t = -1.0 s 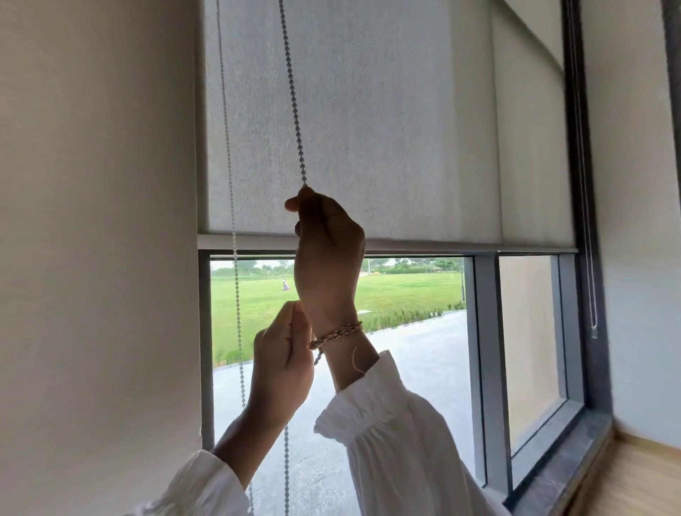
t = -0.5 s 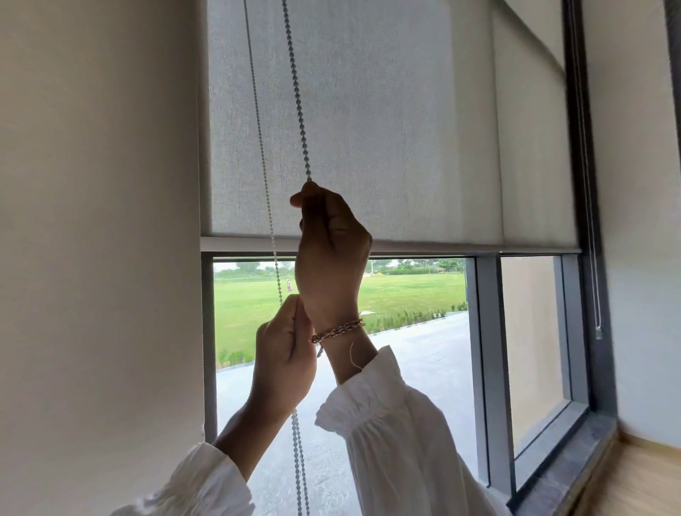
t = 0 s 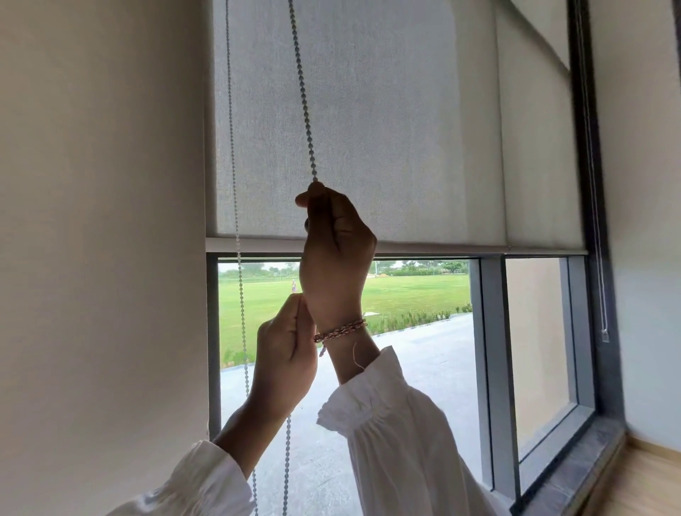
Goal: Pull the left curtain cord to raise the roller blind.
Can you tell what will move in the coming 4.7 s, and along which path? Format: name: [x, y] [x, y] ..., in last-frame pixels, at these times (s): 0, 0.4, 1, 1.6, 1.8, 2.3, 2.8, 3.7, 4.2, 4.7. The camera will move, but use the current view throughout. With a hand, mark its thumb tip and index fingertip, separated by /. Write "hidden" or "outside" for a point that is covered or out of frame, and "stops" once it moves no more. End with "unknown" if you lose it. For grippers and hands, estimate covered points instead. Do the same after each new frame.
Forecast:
beaded blind cord loop: [316, 188] [313, 219] [351, 205] [368, 217] [365, 236] [320, 231] [306, 206] [303, 197] [302, 210] [313, 218]
grey roller blind: [359, 124] [355, 130] [352, 135] [351, 140] [351, 140] [354, 140] [350, 141] [343, 129] [345, 120] [357, 130]
left hand: [305, 300]/[313, 328] [300, 326]/[305, 354] [291, 295]/[234, 255] [311, 308]/[291, 305] [291, 299]/[310, 309] [325, 315]/[330, 340] [305, 309]/[310, 340] [300, 326]/[301, 347] [298, 340]/[301, 373] [302, 337]/[320, 359]
right hand: [319, 197]/[296, 200] [316, 229]/[292, 229] [351, 205]/[324, 211] [369, 219]/[346, 218] [365, 238]/[362, 229] [320, 200]/[302, 222] [307, 191]/[293, 227] [303, 183]/[292, 227] [301, 209]/[290, 255] [314, 215]/[289, 234]

